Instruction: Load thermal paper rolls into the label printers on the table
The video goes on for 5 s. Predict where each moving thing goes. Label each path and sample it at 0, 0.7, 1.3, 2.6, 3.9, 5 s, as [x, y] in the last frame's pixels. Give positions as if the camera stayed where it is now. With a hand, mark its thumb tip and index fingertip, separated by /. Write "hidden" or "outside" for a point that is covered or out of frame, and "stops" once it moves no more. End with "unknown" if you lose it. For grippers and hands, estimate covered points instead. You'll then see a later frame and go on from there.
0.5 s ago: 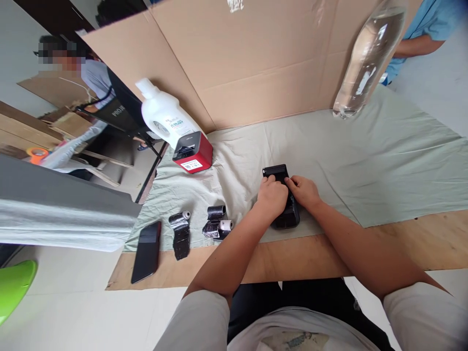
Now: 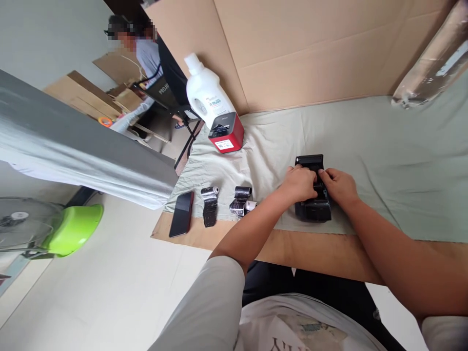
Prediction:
black paper roll with wide curled tail: hidden [248, 214] [228, 214] stops
black paper roll with white end: [210, 204] [211, 203] [211, 202] [322, 208] [318, 202] [316, 206]
left hand: [313, 191]/[313, 186] [253, 207]/[258, 197] [210, 194]/[215, 185] [312, 190]/[315, 182] [311, 191]/[316, 182] [290, 172]/[294, 170]
right hand: [319, 170]/[322, 181] [321, 167]/[327, 183] [321, 167]/[325, 184] [320, 168]/[320, 182] [319, 170]/[319, 182] [333, 160]/[319, 176]

